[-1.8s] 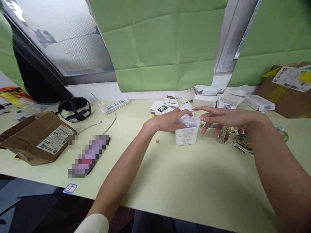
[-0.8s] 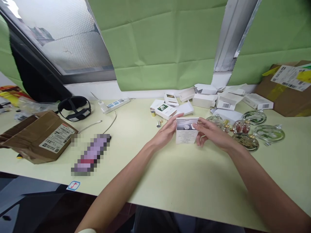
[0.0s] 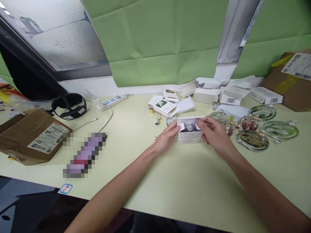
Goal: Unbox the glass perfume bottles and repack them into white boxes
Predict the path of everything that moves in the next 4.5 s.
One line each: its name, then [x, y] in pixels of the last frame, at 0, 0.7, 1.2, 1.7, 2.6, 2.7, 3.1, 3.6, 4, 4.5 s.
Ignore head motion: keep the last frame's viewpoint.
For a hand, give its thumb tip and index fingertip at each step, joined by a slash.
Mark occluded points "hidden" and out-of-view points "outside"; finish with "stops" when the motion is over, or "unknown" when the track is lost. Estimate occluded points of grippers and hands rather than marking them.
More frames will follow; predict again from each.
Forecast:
left hand: [182, 125]/[189, 119] [183, 127]/[183, 120] [181, 127]/[183, 119] [180, 128]/[188, 120] [181, 126]/[188, 120] [181, 126]/[188, 120] [177, 125]/[188, 120] [184, 126]/[189, 121] [182, 128]/[188, 121] [186, 135]/[194, 127]
right hand: [196, 120]/[196, 126] [199, 120]/[198, 126] [197, 125]/[196, 124] [197, 123]/[195, 120] [196, 125]/[192, 123] [196, 125]/[192, 123] [197, 127]/[192, 125] [196, 128]/[192, 125] [199, 123]/[193, 120] [198, 124]/[195, 119]

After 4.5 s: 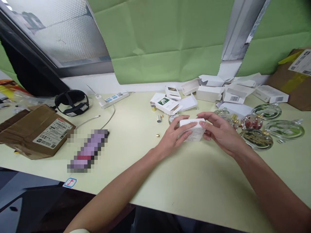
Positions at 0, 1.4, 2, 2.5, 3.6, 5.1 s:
white perfume box with printed text: [192, 130] [196, 130] [193, 130] [141, 97] [139, 107] [139, 107]
round glass perfume bottle: [173, 118] [173, 118] [173, 118] [173, 118] [177, 121] [187, 130]
left hand: [189, 133]/[197, 125] [188, 133]/[198, 123] [184, 128]/[196, 118] [135, 91]/[137, 84] [172, 128]/[176, 120] [170, 126]/[173, 119]
right hand: [201, 122]/[198, 117] [202, 164]/[194, 171] [191, 167]/[178, 162] [191, 165]/[178, 160] [191, 166]/[177, 159] [185, 136]/[184, 124]

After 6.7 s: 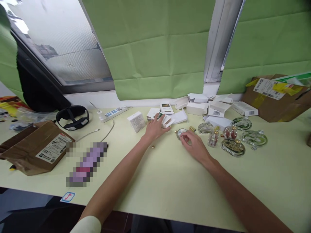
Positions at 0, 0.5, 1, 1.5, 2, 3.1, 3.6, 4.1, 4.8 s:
round glass perfume bottle: [182, 134] [183, 123] [183, 123] [183, 123] [183, 123] [183, 123] hidden hidden hidden
white perfume box with green flower picture: [162, 118] [164, 115] [177, 125] [179, 127] [180, 129] [179, 134] [181, 132] [180, 133] [178, 133]
left hand: [170, 128]/[164, 115] [165, 121]/[166, 115] [178, 138]/[175, 126] [178, 139]/[172, 124] [180, 141]/[172, 125] [178, 142]/[173, 128] [173, 136]/[173, 124] [172, 134]/[171, 127] [169, 132]/[169, 125]
right hand: [182, 139]/[179, 137] [181, 138]/[182, 131] [188, 133]/[186, 125] [188, 138]/[184, 130] [187, 140]/[185, 133] [183, 145]/[180, 133] [185, 141]/[183, 129] [186, 138]/[185, 128] [188, 149]/[184, 136]

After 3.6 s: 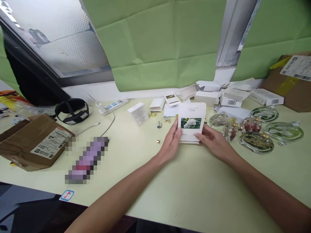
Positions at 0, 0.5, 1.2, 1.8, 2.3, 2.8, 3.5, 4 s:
left hand: [182, 129]/[182, 116] [181, 126]/[178, 119] [177, 124]/[177, 117] [192, 138]/[186, 121] [191, 137]/[186, 120] [191, 137]/[186, 121] [191, 138]/[186, 125] [190, 138]/[186, 127]
right hand: [196, 135]/[193, 121] [198, 131]/[195, 120] [201, 145]/[195, 129] [204, 137]/[198, 124] [204, 137]/[199, 125] [203, 138]/[199, 124] [202, 136]/[200, 128] [202, 135]/[199, 128]

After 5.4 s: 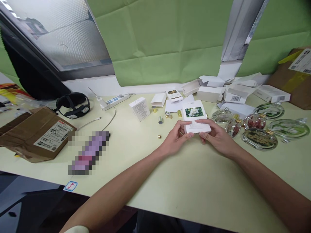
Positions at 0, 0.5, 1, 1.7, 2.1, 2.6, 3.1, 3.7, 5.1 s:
white perfume box with green flower picture: [195, 118] [193, 119] [193, 119] [194, 119] [193, 118] [193, 119] [193, 113] [192, 128] [194, 129]
left hand: [193, 134]/[191, 124] [189, 130]/[189, 123] [191, 132]/[188, 124] [187, 128]/[189, 121] [188, 129]/[188, 122] [188, 130]/[188, 123] [185, 124]/[183, 113] [190, 130]/[183, 115] [186, 126]/[181, 117]
right hand: [199, 133]/[195, 123] [201, 131]/[196, 119] [200, 132]/[197, 122] [203, 128]/[198, 119] [203, 128]/[198, 121] [202, 128]/[197, 121] [201, 129]/[198, 116] [193, 139]/[193, 124] [203, 133]/[209, 133]

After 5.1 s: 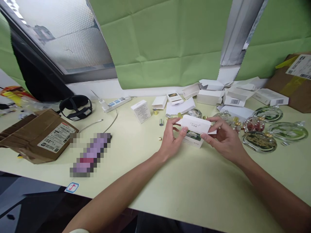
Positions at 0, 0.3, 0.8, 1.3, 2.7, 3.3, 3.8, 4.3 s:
white perfume box with green flower picture: [194, 131] [189, 131] [191, 129] [191, 131] [196, 130] [191, 143] [190, 132] [190, 131]
left hand: [187, 128]/[181, 119] [192, 133]/[178, 112] [197, 141]/[195, 122] [197, 146]/[192, 118] [184, 127]/[184, 123] [176, 125]/[181, 116] [191, 135]/[187, 122] [190, 133]/[185, 118]
right hand: [203, 136]/[209, 135] [208, 132]/[200, 129] [204, 135]/[199, 139] [200, 141]/[193, 143] [202, 136]/[198, 135] [199, 137]/[196, 120] [222, 115]/[222, 106] [233, 114]/[239, 107]

